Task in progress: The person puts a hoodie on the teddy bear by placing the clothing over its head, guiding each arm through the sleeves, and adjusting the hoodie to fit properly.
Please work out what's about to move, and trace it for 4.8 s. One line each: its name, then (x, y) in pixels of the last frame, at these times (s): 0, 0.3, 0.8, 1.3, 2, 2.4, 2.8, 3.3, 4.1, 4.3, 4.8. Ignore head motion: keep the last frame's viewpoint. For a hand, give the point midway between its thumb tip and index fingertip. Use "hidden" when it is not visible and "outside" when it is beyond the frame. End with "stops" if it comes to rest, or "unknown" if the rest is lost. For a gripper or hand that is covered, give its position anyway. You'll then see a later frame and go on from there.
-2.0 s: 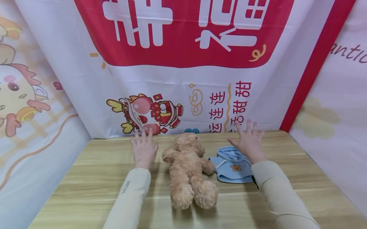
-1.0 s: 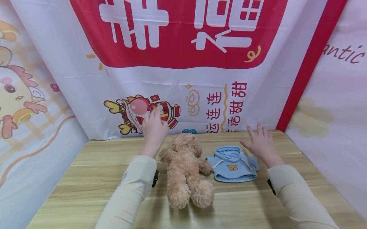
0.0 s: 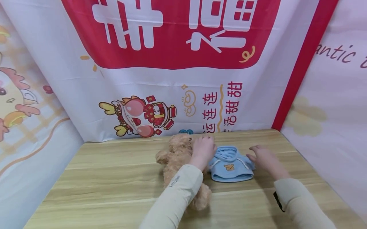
brown teddy bear: (177, 162) (182, 168) (182, 170) (182, 170) (182, 170) (182, 170) (182, 170) (180, 169) (189, 173) (185, 172) (179, 173)
small light blue hoodie: (230, 164) (230, 164) (229, 164) (229, 166) (229, 168) (229, 170) (230, 167) (228, 152) (211, 143) (205, 144) (191, 146)
left hand: (211, 143) (215, 153) (211, 160) (213, 163) (213, 164) (213, 162) (214, 159) (214, 148) (195, 135) (189, 134) (175, 135)
right hand: (245, 152) (239, 159) (235, 162) (234, 163) (233, 164) (232, 165) (234, 157) (236, 145) (220, 137) (214, 137) (199, 137)

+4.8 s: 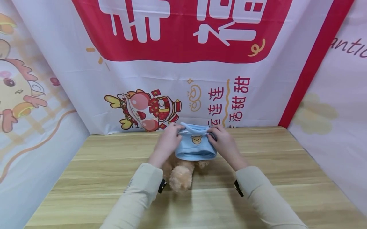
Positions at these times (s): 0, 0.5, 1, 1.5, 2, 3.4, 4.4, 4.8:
brown teddy bear: (183, 169) (176, 165) (171, 165) (173, 168) (174, 170) (191, 169) (196, 161) (196, 161)
small light blue hoodie: (196, 142) (185, 137) (176, 141) (180, 144) (182, 145) (197, 145) stops
left hand: (180, 130) (169, 127) (162, 132) (164, 139) (164, 144) (177, 146) (185, 142) (190, 146)
right hand: (205, 133) (195, 130) (187, 135) (189, 141) (190, 142) (204, 141) (212, 151) (212, 142)

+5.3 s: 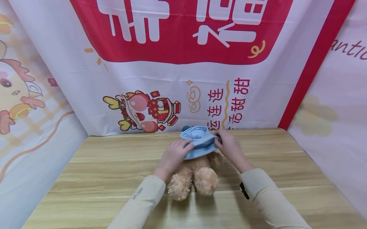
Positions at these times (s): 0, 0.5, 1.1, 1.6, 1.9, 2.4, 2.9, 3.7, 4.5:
brown teddy bear: (194, 167) (194, 167) (194, 167) (194, 167) (194, 167) (197, 161) (196, 165) (193, 173) (188, 176)
small light blue hoodie: (198, 142) (199, 139) (198, 124) (200, 120) (200, 128) (197, 130) (196, 131) (193, 134) (193, 132)
left hand: (188, 146) (186, 137) (184, 125) (185, 122) (187, 129) (187, 136) (188, 137) (181, 137) (180, 135)
right hand: (212, 137) (208, 136) (205, 124) (208, 121) (209, 129) (205, 132) (204, 131) (201, 131) (201, 133)

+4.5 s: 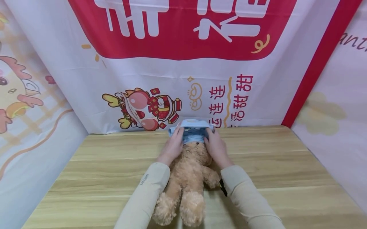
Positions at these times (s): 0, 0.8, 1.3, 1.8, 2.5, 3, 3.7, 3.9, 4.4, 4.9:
small light blue hoodie: (194, 130) (193, 133) (194, 135) (193, 137) (192, 138) (195, 140) (194, 140) (194, 139) (195, 138) (195, 136)
left hand: (181, 134) (180, 137) (181, 138) (182, 141) (181, 144) (186, 140) (188, 147) (188, 147) (189, 146) (188, 144)
right hand: (202, 132) (202, 135) (203, 138) (203, 145) (206, 146) (207, 149) (203, 156) (203, 155) (201, 152) (204, 150)

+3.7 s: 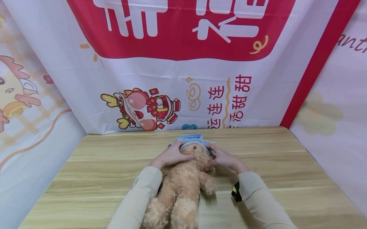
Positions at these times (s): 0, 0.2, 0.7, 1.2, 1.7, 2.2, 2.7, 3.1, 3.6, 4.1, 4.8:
brown teddy bear: (184, 180) (184, 179) (186, 177) (188, 175) (188, 172) (189, 173) (189, 172) (189, 172) (190, 172) (191, 172) (194, 175)
right hand: (202, 156) (201, 155) (200, 153) (202, 150) (204, 150) (203, 151) (203, 150) (202, 150) (205, 154) (197, 147) (195, 150)

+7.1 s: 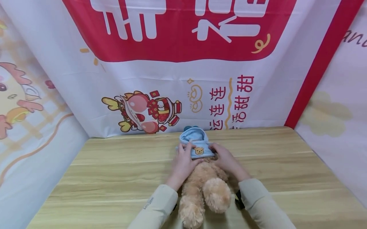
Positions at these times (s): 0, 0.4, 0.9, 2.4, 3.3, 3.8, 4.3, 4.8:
left hand: (197, 152) (198, 151) (196, 153) (188, 156) (185, 160) (187, 152) (184, 158) (184, 161)
right hand: (205, 154) (208, 159) (206, 153) (206, 155) (203, 153) (198, 144) (195, 146) (196, 148)

